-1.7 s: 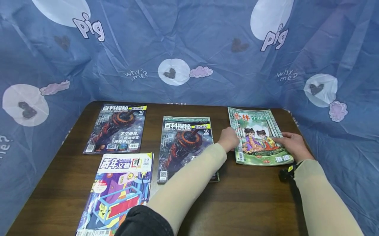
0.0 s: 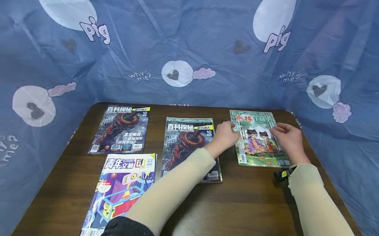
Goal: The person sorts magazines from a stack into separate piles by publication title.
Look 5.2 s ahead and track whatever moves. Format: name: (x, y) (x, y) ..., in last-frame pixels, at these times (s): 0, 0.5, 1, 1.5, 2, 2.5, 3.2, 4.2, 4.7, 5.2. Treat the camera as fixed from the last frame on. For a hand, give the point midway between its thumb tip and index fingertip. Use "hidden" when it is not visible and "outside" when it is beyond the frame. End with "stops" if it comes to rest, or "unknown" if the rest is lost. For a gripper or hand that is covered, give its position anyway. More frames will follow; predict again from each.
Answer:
left hand: (232, 128) (220, 121) (195, 119) (170, 125) (162, 131) (159, 133) (161, 134) (164, 131) stops
right hand: (268, 125) (252, 122) (241, 123) (231, 127) (222, 135) (217, 140) (215, 145) (213, 151) stops

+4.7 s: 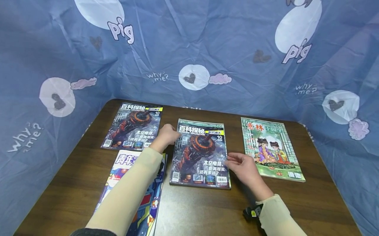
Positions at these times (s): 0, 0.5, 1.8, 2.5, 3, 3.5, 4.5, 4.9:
dark science magazine with a red space elevator on the cover: (201, 154) (199, 153) (199, 152) (200, 149) (199, 147) (194, 145) (173, 137) (166, 136)
left hand: (177, 133) (177, 133) (179, 135) (179, 133) (177, 131) (172, 129) (154, 124) (149, 123)
right hand: (223, 156) (221, 156) (221, 156) (221, 156) (219, 158) (214, 157) (194, 147) (187, 146)

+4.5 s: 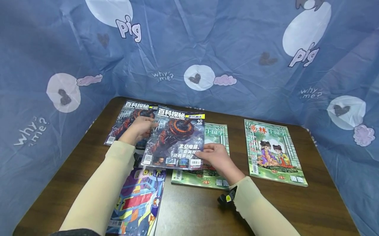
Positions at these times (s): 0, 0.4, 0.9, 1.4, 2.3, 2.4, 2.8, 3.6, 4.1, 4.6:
dark science magazine with a red space elevator on the cover: (176, 137) (170, 136) (161, 133) (152, 129) (144, 123) stops
left hand: (158, 123) (153, 122) (144, 121) (136, 117) (128, 116) (127, 115) (126, 115) (125, 118) (128, 117) (154, 110)
right hand: (197, 147) (190, 146) (181, 141) (172, 136) (163, 133) (163, 133) (162, 135) (161, 137) (165, 132) (175, 125)

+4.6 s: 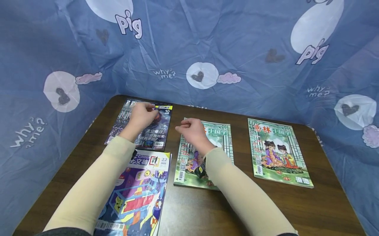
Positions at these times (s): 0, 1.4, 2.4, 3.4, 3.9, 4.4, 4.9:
left hand: (155, 109) (176, 136) (179, 141) (181, 145) (183, 143) stops
right hand: (178, 125) (227, 137) (232, 145) (228, 148) stops

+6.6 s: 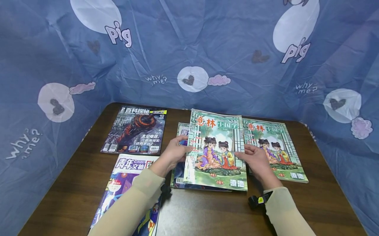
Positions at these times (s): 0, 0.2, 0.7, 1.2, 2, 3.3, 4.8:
green magazine with two girls on the cover: (216, 149) (218, 149) (225, 149) (234, 149) (256, 149) (277, 148) (277, 148)
left hand: (190, 141) (192, 141) (198, 141) (207, 142) (226, 142) (249, 146) (244, 147)
right hand: (235, 146) (237, 146) (243, 147) (251, 147) (270, 146) (289, 146) (289, 147)

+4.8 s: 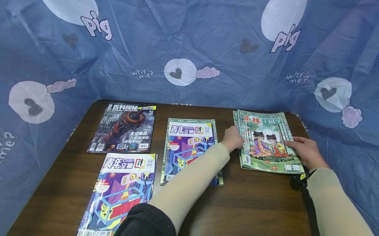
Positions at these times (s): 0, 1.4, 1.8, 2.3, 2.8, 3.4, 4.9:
left hand: (236, 141) (213, 121) (190, 121) (167, 130) (161, 137) (162, 138) (168, 127)
right hand: (280, 139) (270, 128) (256, 126) (235, 130) (221, 139) (219, 143) (213, 157)

